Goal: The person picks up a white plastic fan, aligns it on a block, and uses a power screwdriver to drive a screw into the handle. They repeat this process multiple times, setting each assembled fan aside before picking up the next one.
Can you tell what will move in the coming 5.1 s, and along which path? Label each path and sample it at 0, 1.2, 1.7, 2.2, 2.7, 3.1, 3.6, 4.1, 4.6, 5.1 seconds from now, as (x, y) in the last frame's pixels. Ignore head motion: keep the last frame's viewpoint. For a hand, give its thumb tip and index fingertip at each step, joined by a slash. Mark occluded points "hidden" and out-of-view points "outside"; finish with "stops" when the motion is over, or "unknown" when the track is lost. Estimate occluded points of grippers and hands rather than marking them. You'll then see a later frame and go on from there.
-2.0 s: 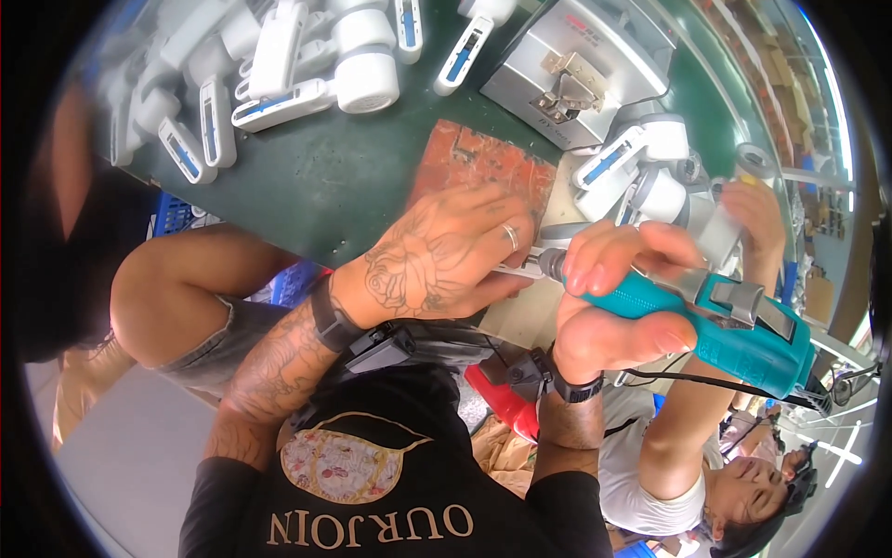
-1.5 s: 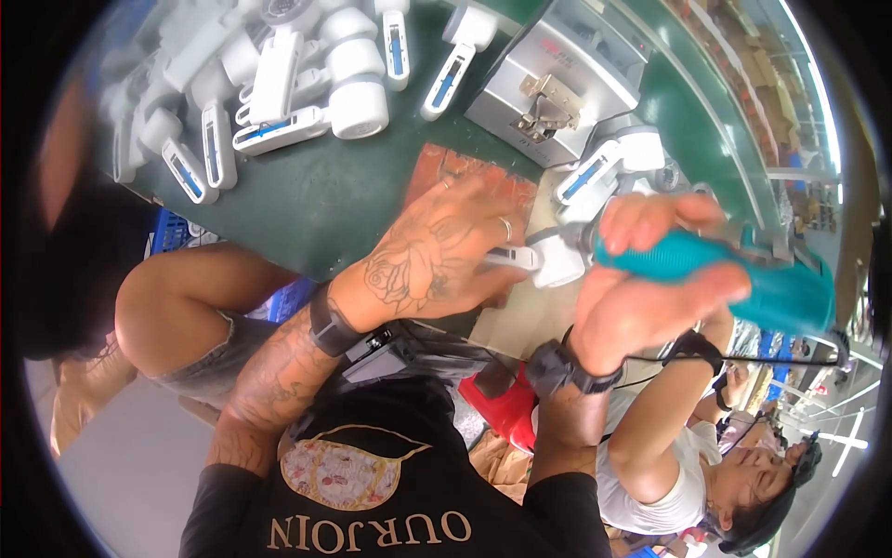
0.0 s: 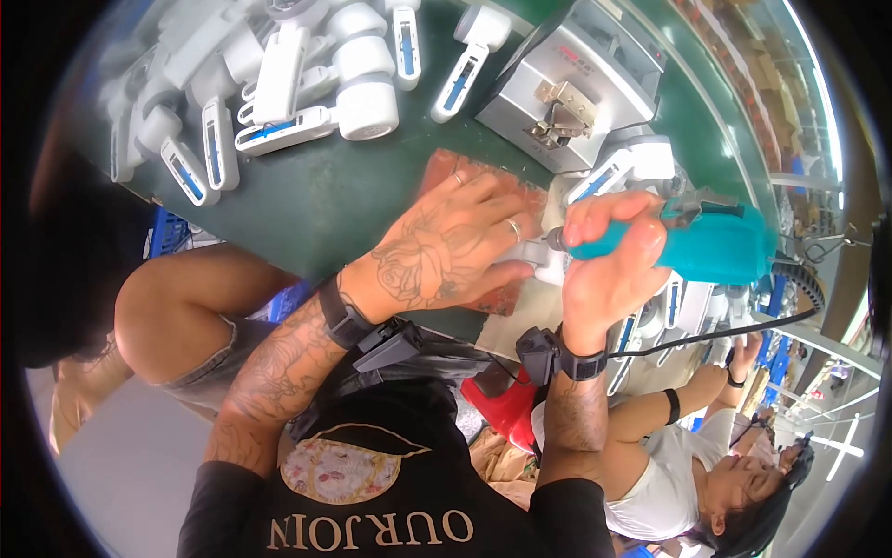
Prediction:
teal power screwdriver: (669, 243) (677, 300) (672, 293) (661, 430) (632, 431) (627, 417) (640, 373) (631, 373) (648, 444) (650, 427)
white plastic handheld fan: (527, 255) (522, 250) (520, 248) (529, 281) (387, 183) (272, 142) (160, 106) hidden hidden hidden
left hand: (517, 274)/(526, 232) (516, 260)/(535, 229) (517, 258)/(537, 221) (506, 298)/(522, 262) (348, 179)/(407, 223) (227, 141)/(318, 175) (132, 117)/(182, 118) unknown
right hand: (660, 230)/(618, 208) (676, 297)/(638, 224) (652, 281)/(613, 251) (674, 460)/(658, 373) (628, 457)/(606, 367) (621, 443)/(606, 355) (639, 380)/(613, 312) (606, 383)/(593, 312) (626, 458)/(624, 388) (633, 446)/(625, 375)

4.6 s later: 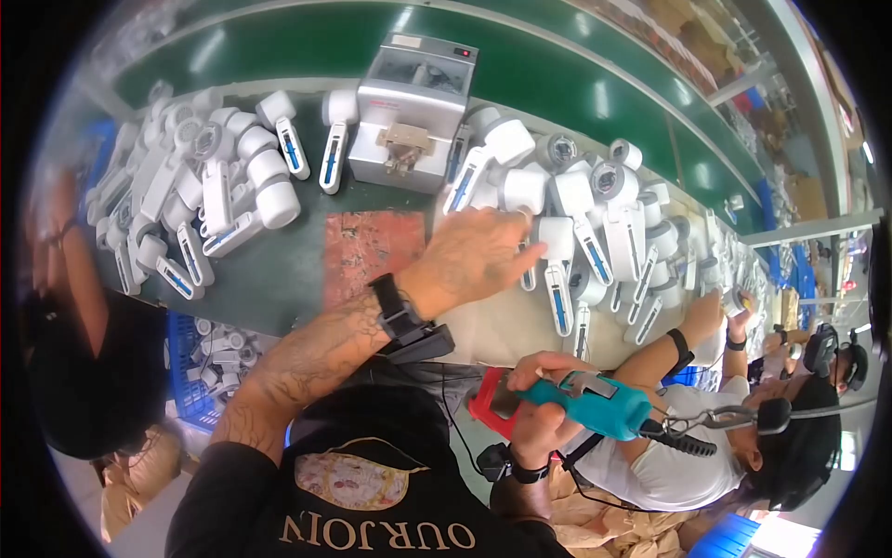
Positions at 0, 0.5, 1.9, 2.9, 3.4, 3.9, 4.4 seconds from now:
teal power screwdriver: (588, 402) (586, 383) (483, 84) (486, 194) (479, 174) (445, 101) (498, 230)
white plastic handheld fan: (479, 162) (487, 145) (420, 263) (413, 257) stops
left hand: (537, 248)/(517, 225) (480, 174)/(468, 148) (417, 276)/(416, 242) (416, 274)/(414, 233) (417, 269)/(410, 228) (404, 267)/(419, 233) (412, 267)/(416, 231)
right hand: (548, 419)/(549, 353) (553, 404)/(547, 340) (453, 71)/(434, 79) (446, 187)/(449, 178) (451, 159)/(441, 172) (413, 91)/(407, 102) (476, 224)/(462, 200)

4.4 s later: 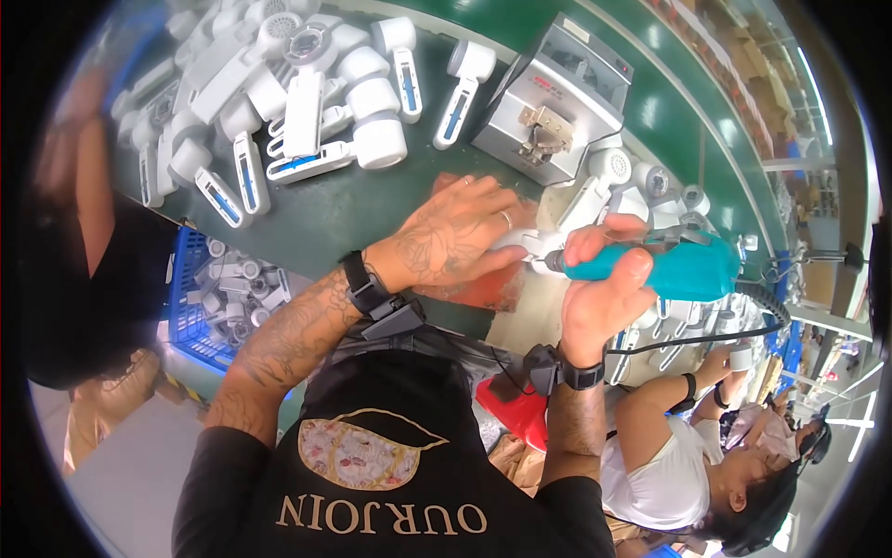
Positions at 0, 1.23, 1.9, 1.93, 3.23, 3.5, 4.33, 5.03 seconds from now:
teal power screwdriver: (648, 266) (634, 367) (636, 411) (640, 410) (662, 429) (661, 421) (664, 378) (635, 113)
white plastic handheld fan: (519, 244) (151, 61) hidden hidden hidden hidden hidden hidden
white plastic handheld fan: (625, 283) (625, 283) (625, 283) (625, 283) (625, 283) (608, 308) (529, 265) (513, 241)
left hand: (515, 254)/(530, 220) (156, 70)/(150, 51) (608, 257)/(586, 229) (606, 254)/(585, 227) (598, 328)/(585, 295) (598, 324)/(585, 303) (513, 273)/(523, 245) (517, 255)/(531, 218)
right hand: (647, 262)/(609, 219) (619, 386)/(595, 323) (608, 437)/(603, 366) (610, 435)/(603, 362) (635, 447)/(640, 379) (643, 436)/(641, 374) (657, 398)/(633, 313) (615, 91)/(581, 96)

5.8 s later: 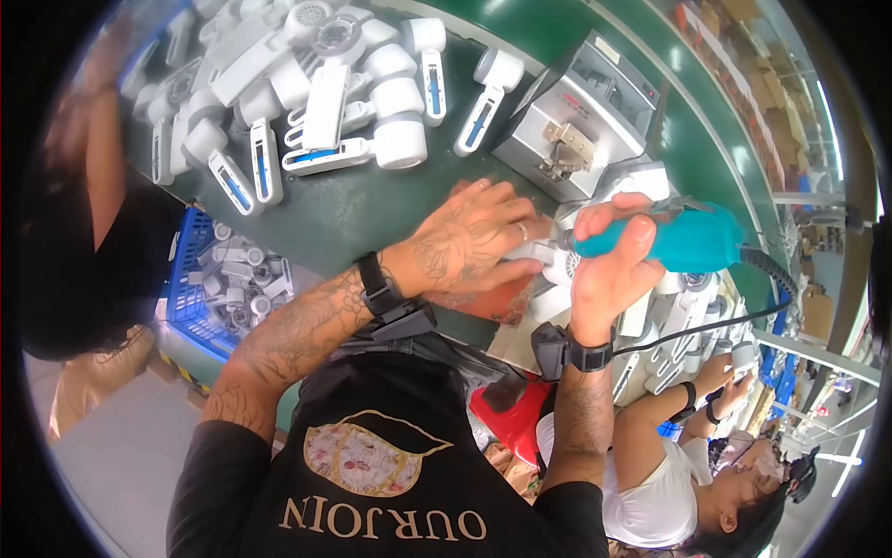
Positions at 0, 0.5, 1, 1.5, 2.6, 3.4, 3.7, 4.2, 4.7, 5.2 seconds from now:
teal power screwdriver: (661, 239) (652, 213) (658, 148) (660, 279) (671, 417) (640, 438) (642, 427) (638, 402) (670, 381) (706, 260)
white plastic handheld fan: (532, 255) (533, 252) (530, 252) (531, 254) (141, 97) hidden hidden hidden hidden hidden
white plastic handheld fan: (555, 300) (555, 300) (555, 300) (555, 300) (555, 300) (572, 300) (592, 304) (538, 281) (535, 291) (531, 289)
left hand: (534, 267)/(549, 232) (533, 266)/(544, 227) (521, 257)/(545, 230) (524, 264)/(539, 234) (186, 80)/(178, 63) (575, 299)/(561, 277) (579, 333)/(577, 306) (521, 296)/(541, 264) (515, 310)/(536, 277) (518, 305)/(532, 276)
right hand: (650, 220)/(618, 199) (633, 189)/(602, 192) (647, 131)/(610, 130) (647, 265)/(618, 229) (673, 434)/(657, 361) (616, 456)/(616, 391) (625, 439)/(618, 374) (618, 416)/(609, 351) (664, 396)/(641, 314) (724, 257)/(671, 184)

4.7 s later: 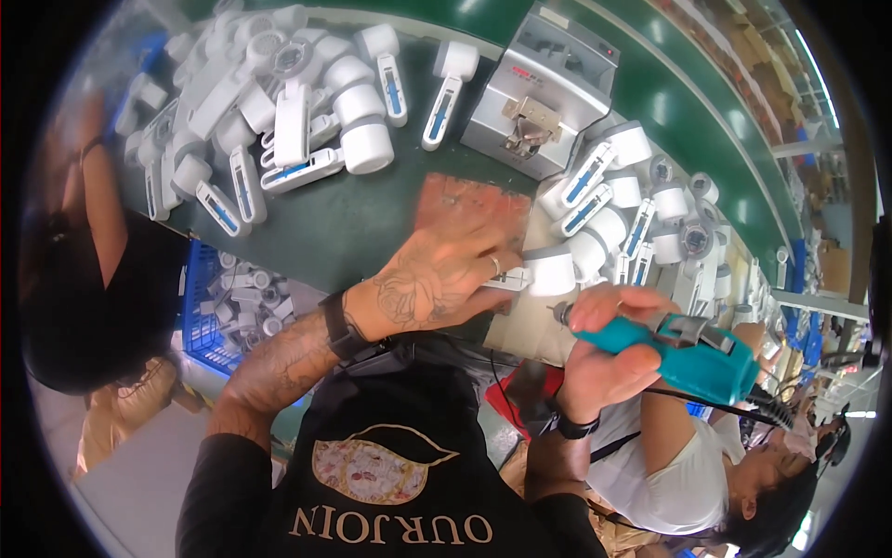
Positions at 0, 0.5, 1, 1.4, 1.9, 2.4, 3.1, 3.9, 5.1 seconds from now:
teal power screwdriver: (666, 353) (684, 208) (654, 120) (610, 93) (642, 229) (624, 238) (613, 95) (638, 273) (653, 356)
white plastic handheld fan: (519, 278) (511, 275) (513, 250) (495, 256) (506, 260) (508, 269) (496, 259) (511, 258) (118, 115)
left hand: (501, 300)/(516, 262) (503, 294)/(513, 262) (507, 272)/(515, 236) (503, 277)/(510, 240) (505, 273)/(516, 237) (507, 284)/(521, 243) (505, 277)/(511, 234) (500, 267)/(517, 233) (155, 117)/(134, 108)
right hand: (657, 371)/(627, 284) (699, 198)/(633, 136) (635, 92)/(598, 78) (583, 79)/(556, 84) (610, 212)/(584, 189) (591, 226)/(575, 222) (582, 72)/(563, 76) (608, 265)/(584, 228) (650, 357)/(615, 297)

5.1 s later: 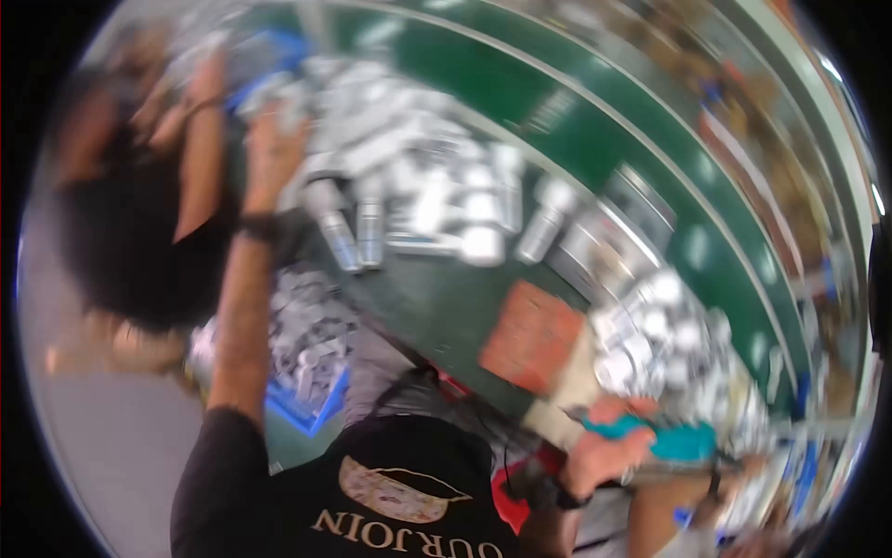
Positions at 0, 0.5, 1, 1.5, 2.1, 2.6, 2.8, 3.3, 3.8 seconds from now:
teal power screwdriver: (655, 439) (637, 481) (634, 466) (655, 404) (650, 388) (651, 386) (675, 375) (678, 261) (673, 322)
white plastic handheld fan: hidden (651, 297) (660, 323) (573, 357) (559, 372) (562, 373) (567, 362) stops
left hand: (307, 131)/(292, 110) (640, 322)/(641, 297) (646, 332)/(652, 313) (557, 373)/(574, 354) (546, 388)/(562, 361) (550, 385)/(564, 362) (557, 364)/(564, 342) (559, 372)/(566, 343) (558, 371)/(575, 341)
right hand: (654, 437)/(634, 398) (619, 489)/(614, 444) (611, 473)/(606, 430) (642, 392)/(635, 373) (653, 392)/(630, 344) (648, 387)/(628, 340) (678, 377)/(651, 326) (662, 245)/(645, 236) (659, 297)/(637, 285)

